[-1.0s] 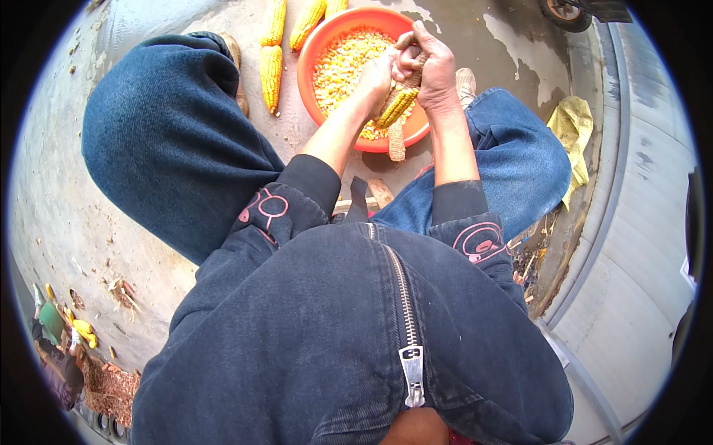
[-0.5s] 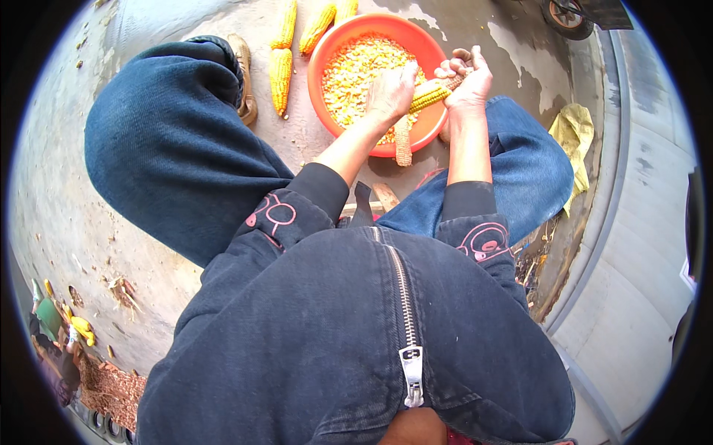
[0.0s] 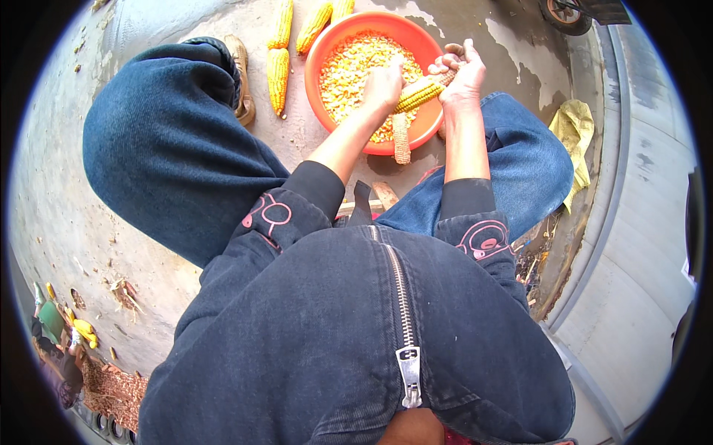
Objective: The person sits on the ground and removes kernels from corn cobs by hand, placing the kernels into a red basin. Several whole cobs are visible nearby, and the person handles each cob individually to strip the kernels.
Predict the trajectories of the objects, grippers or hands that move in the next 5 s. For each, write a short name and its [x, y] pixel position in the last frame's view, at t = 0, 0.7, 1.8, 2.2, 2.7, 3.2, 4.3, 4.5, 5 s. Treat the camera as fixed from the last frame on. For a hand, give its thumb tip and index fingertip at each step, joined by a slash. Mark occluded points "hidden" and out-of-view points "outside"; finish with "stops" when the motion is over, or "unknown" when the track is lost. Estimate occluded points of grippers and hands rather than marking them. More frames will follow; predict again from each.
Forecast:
corn cob with yellow kernels and pale core: [421, 93] [411, 96] [405, 97] [405, 97] [407, 92] [402, 92] [384, 91] [383, 89] [391, 92]
left hand: [400, 62]/[401, 83] [403, 62]/[401, 80] [387, 54]/[393, 74] [395, 61]/[393, 74] [388, 62]/[385, 68] [390, 63]/[382, 73] [387, 72]/[387, 101] [398, 92]/[383, 97] [381, 76]/[375, 102]
right hand: [468, 39]/[448, 47] [445, 30]/[427, 44] [439, 30]/[422, 43] [441, 29]/[425, 42] [448, 37]/[432, 48] [447, 34]/[424, 43] [395, 58]/[393, 69] [399, 64]/[398, 72] [407, 64]/[403, 70]

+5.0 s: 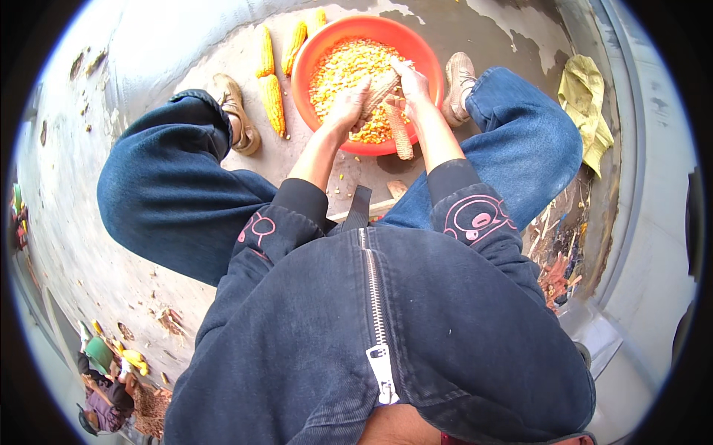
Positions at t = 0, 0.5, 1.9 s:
corn cob with yellow kernels and pale core: [381, 90] [379, 132] [451, 92]
bare reddish corn cob: [399, 132] [399, 132] [468, 67]
left hand: [365, 77]/[367, 104] [336, 100]/[328, 99] [378, 131]/[388, 112]
right hand: [390, 59]/[390, 66] [380, 95]/[387, 97] [479, 63]/[463, 60]

